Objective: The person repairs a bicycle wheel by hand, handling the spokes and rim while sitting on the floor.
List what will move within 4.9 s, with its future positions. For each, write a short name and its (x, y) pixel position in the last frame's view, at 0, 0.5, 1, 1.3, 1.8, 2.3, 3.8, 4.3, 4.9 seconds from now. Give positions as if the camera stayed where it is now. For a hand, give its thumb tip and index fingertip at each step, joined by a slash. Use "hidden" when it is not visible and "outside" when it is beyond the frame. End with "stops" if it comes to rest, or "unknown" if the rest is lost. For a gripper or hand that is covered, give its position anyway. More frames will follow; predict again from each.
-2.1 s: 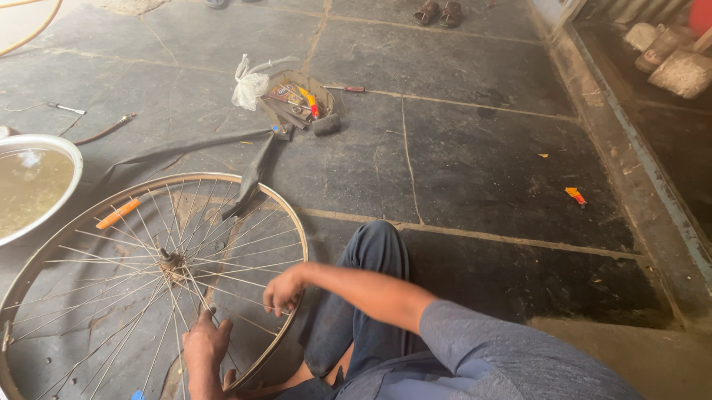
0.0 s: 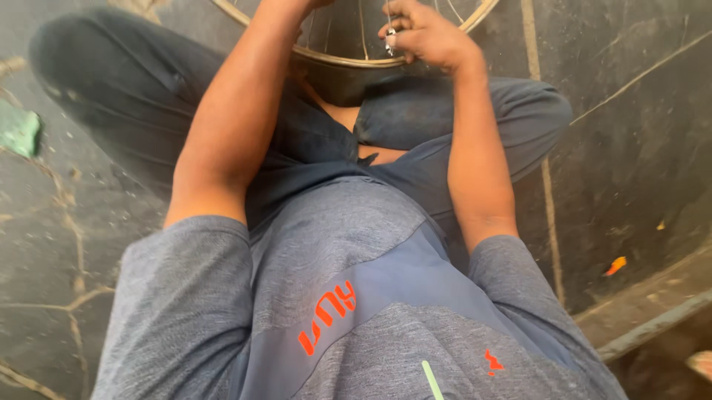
small round metal spoke wrench: (390, 42) (389, 41) (381, 62) hidden hidden hidden (389, 42) hidden hidden
right hand: (388, 37)/(387, 14) (393, 32)/(394, 36) (386, 56)/(395, 29) (391, 54)/(406, 30) (397, 46)/(408, 42) (389, 59)/(401, 49) (383, 48)/(378, 27) (394, 41)/(395, 33) (403, 44)/(415, 25)

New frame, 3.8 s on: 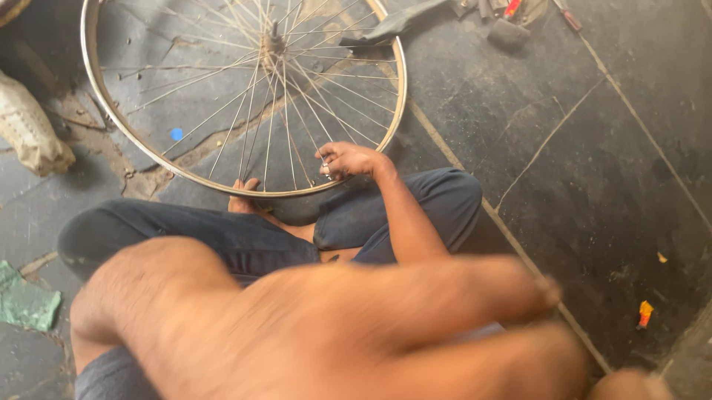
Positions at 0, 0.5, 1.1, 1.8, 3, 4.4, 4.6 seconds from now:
spoked bicycle wheel: (274, 50) (274, 50) (346, 32) (338, 34) (292, 40) stops
left hand: outside/(563, 394) (370, 168)/(390, 135) (329, 161)/(331, 145) (330, 165)/(329, 140) (319, 159)/(318, 130) (312, 153)/(317, 129) (312, 153)/(317, 129)
right hand: (323, 172)/(317, 159) (333, 164)/(333, 158) (338, 165)/(343, 150) (338, 164)/(337, 162) (326, 174)/(327, 163) (324, 172)/(327, 157) (328, 170)/(322, 158)

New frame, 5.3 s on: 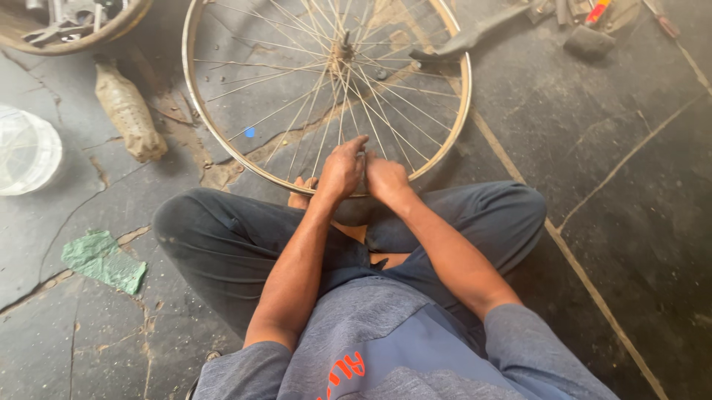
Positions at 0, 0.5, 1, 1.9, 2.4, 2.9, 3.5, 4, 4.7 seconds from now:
spoked bicycle wheel: (342, 56) (338, 59) (335, 53) (340, 50) (333, 50) (340, 52) (346, 46) (352, 38) (351, 45)
small round metal spoke wrench: (391, 164) (404, 151) (413, 145) hidden hidden hidden hidden hidden hidden
left hand: (359, 156)/(365, 136) (371, 182)/(367, 180) (377, 192)/(380, 180) (377, 179)/(388, 169) (383, 178)/(389, 165) (349, 142)/(359, 123) (312, 125)/(341, 113) (321, 124)/(347, 114) (335, 133)/(357, 120)
right hand: (369, 174)/(370, 159) (401, 143)/(404, 141) (418, 134)/(415, 134) (388, 175)/(388, 174) (391, 176)/(394, 176) (396, 179)/(397, 176) (398, 177)/(399, 172) stops

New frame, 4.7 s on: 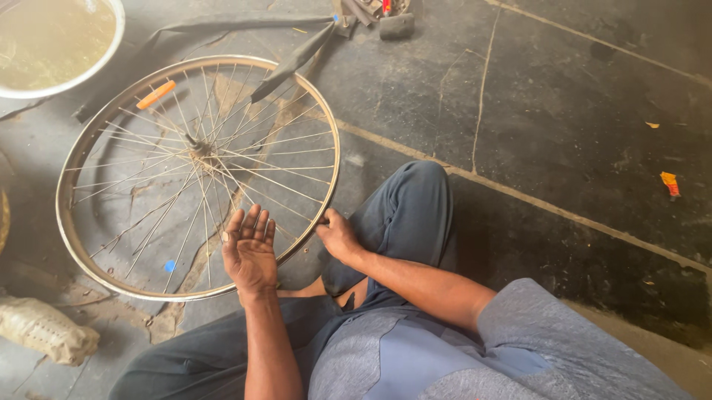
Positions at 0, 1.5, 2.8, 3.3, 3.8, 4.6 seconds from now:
spoked bicycle wheel: (201, 154) (207, 159) (207, 161) (199, 168) (195, 175) (196, 173)
small round metal spoke wrench: hidden (315, 187) (296, 243) hidden hidden (296, 250)
left hand: (226, 236)/(241, 211) (288, 223)/(239, 216) (271, 223)/(251, 217) (265, 226)/(246, 221) (261, 230)/(245, 228) (263, 231)/(247, 229)
right hand: (318, 226)/(318, 220) (315, 178)/(312, 176) (294, 245)/(300, 244) (294, 245)/(294, 234) (296, 249)/(283, 232) (290, 248)/(286, 244)

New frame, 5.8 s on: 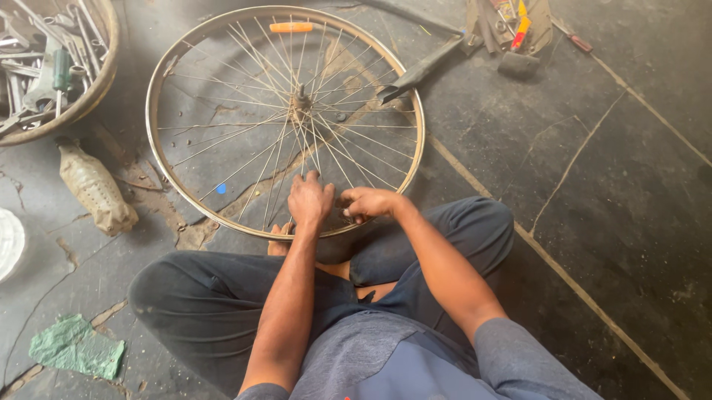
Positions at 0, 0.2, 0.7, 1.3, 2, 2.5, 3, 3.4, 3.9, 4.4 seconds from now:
left hand: (329, 187)/(316, 174) (330, 186)/(316, 173) (327, 185)/(313, 170) (331, 188)/(309, 165) (335, 188)/(309, 162) (329, 190)/(300, 168) stops
right hand: (344, 214)/(337, 209) (344, 216)/(338, 207) (342, 218)/(333, 207) (340, 223)/(338, 207) (344, 218)/(341, 211) (335, 227)/(328, 216) (341, 221)/(337, 219) stops

